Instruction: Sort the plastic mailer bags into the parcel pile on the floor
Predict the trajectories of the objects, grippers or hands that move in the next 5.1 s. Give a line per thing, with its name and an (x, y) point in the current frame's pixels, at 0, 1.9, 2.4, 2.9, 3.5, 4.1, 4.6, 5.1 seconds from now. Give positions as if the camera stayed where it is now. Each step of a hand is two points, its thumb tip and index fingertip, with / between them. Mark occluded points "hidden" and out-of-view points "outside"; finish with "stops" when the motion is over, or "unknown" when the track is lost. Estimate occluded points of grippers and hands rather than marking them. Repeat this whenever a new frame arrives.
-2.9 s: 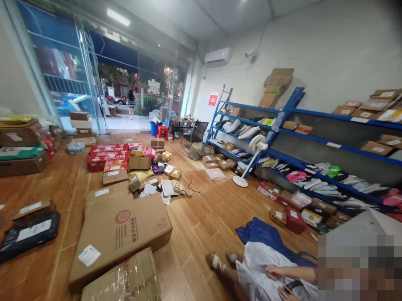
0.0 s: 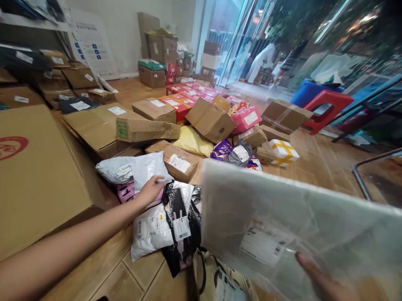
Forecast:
large silver bubble mailer: (295, 234) hidden outside stops
small pale grey mailer bag: (150, 173) (178, 169) (196, 227) (224, 264) (213, 239) (199, 253) (194, 251) (189, 258)
crumpled grey mailer bag: (117, 170) (143, 186) (207, 265) (225, 266) (248, 267) (233, 273) (210, 254) (212, 256)
left hand: (161, 189)/(161, 187) (156, 172)/(159, 170) (174, 210)/(178, 206) (201, 272)/(201, 264) (198, 248)/(206, 230) (196, 244)/(188, 230) (184, 243)/(184, 232) (147, 226)/(152, 216)

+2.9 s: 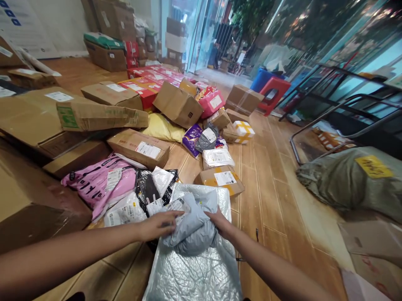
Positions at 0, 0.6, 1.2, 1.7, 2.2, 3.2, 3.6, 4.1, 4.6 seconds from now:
small pale grey mailer bag: (184, 219) (181, 207) (168, 221) (165, 221) (160, 228) stops
crumpled grey mailer bag: (191, 224) (209, 219) (201, 229) (182, 222) (183, 223) (171, 246) (171, 246) hidden hidden
white printed mailer bag: (126, 213) (126, 213) (126, 213) (126, 213) (124, 227) (194, 220) (189, 216) (188, 210) (189, 220)
flat white labelled mailer: (131, 161) (131, 161) (131, 161) (131, 161) (131, 161) (131, 161) (131, 161) (133, 163) (162, 181)
left hand: (174, 236)/(174, 231) (173, 221)/(181, 205) (171, 218)/(163, 209) (161, 221)/(161, 212) (120, 216)/(126, 207) (187, 223)/(186, 210) (130, 190)/(132, 191) (134, 164)/(139, 165) (149, 190)/(153, 185)

